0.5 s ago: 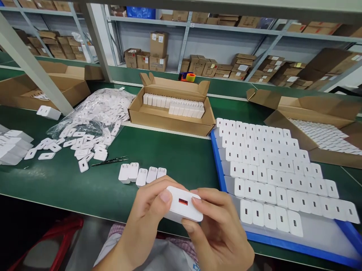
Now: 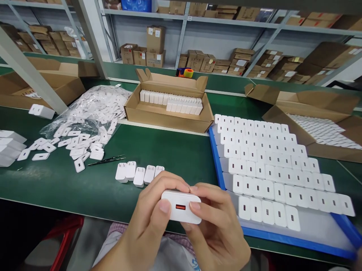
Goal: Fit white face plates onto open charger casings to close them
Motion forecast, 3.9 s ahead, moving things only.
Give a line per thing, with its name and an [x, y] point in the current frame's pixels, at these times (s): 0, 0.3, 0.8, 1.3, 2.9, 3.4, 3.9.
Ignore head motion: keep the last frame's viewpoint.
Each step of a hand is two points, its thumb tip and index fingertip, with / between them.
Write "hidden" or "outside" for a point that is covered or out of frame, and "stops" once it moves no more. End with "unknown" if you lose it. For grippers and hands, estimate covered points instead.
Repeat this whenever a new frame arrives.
white USB charger with face plate: [180, 207] [180, 200] [190, 209] [192, 218] hidden hidden [207, 200]
left hand: [171, 195]/[191, 197] [166, 199]/[177, 191] [188, 230]/[184, 212] [194, 243]/[184, 224] unknown
right hand: [185, 210]/[185, 207] [188, 217]/[188, 202] [202, 223]/[190, 188] [191, 236]/[188, 195] unknown

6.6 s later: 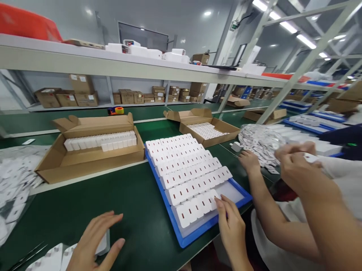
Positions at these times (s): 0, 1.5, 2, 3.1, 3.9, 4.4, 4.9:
white charger casing: [102, 242] hidden hidden outside outside outside [58, 269]
white face plate: hidden hidden outside [73, 239] [59, 270] [73, 259] [85, 250]
right hand: [220, 202]/[213, 199] outside outside [81, 252]/[53, 269] [76, 266]/outside unknown

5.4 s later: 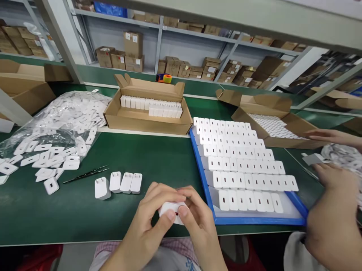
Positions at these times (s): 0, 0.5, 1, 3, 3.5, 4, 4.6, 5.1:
white charger casing: [173, 213] [169, 207] [168, 208] [293, 219] [291, 217] [285, 202] stops
white face plate: [174, 212] [169, 207] [168, 210] [292, 215] [290, 214] [285, 200] stops
white charger casing: [136, 183] [136, 183] [136, 183] [136, 183] [136, 183] [136, 183] [137, 180] [58, 212]
left hand: [174, 205]/[187, 203] [163, 193]/[169, 196] [163, 197]/[170, 200] unknown
right hand: [178, 203]/[173, 196] [175, 192]/[166, 200] [172, 197]/[168, 199] [295, 217]/[286, 216] [292, 212]/[282, 210] [202, 156]/[195, 158] [131, 191]/[118, 161] [23, 185]/[72, 174]

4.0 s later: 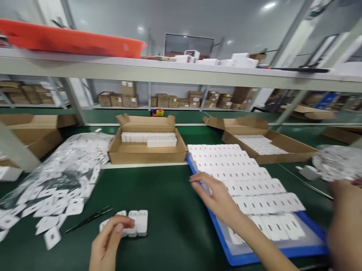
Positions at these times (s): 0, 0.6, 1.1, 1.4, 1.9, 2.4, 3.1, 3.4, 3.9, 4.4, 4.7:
white charger casing: [142, 223] [131, 222] outside outside outside outside [151, 261] [148, 252] [143, 250] [154, 257] [155, 259]
white face plate: hidden hidden hidden hidden [41, 223] [134, 261] [153, 244] [153, 238] [150, 235] [155, 247] [158, 258]
right hand: [195, 184]/[191, 186] [133, 234]/[118, 200] [46, 235]/[78, 221] [17, 247]/[39, 234] [41, 224]/[33, 230] [145, 260]/[125, 261] [161, 246]/[146, 243] [161, 242]/[146, 237] outside/[146, 235] [167, 257]/[159, 256] [169, 255]/[159, 267]

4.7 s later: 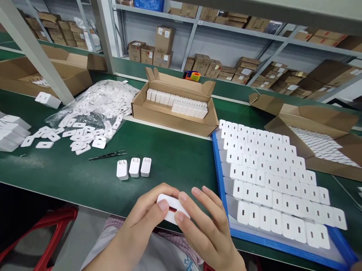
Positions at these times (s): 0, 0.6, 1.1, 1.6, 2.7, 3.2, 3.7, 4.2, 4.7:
white charger casing: [173, 209] [176, 206] [173, 203] [169, 205] [132, 225] [134, 230] [146, 233] [160, 203] [171, 203]
white face plate: [173, 209] [176, 207] [174, 203] [219, 207] [197, 190] [186, 188] [179, 195] [194, 189] [179, 203]
left hand: [171, 192]/[184, 205] [175, 199]/[191, 199] [167, 184]/[177, 200] [183, 215]/[170, 193] outside/[158, 203] outside/[153, 217] outside/[160, 219] [152, 242]/[167, 193] [180, 215]/[190, 200]
right hand: [183, 210]/[172, 215] [180, 203]/[176, 186] [171, 208]/[169, 190] [223, 204]/[209, 210] [195, 186]/[195, 184] [182, 191]/[187, 181] [178, 198]/[179, 182] [199, 186]/[189, 191] [188, 209]/[179, 209]

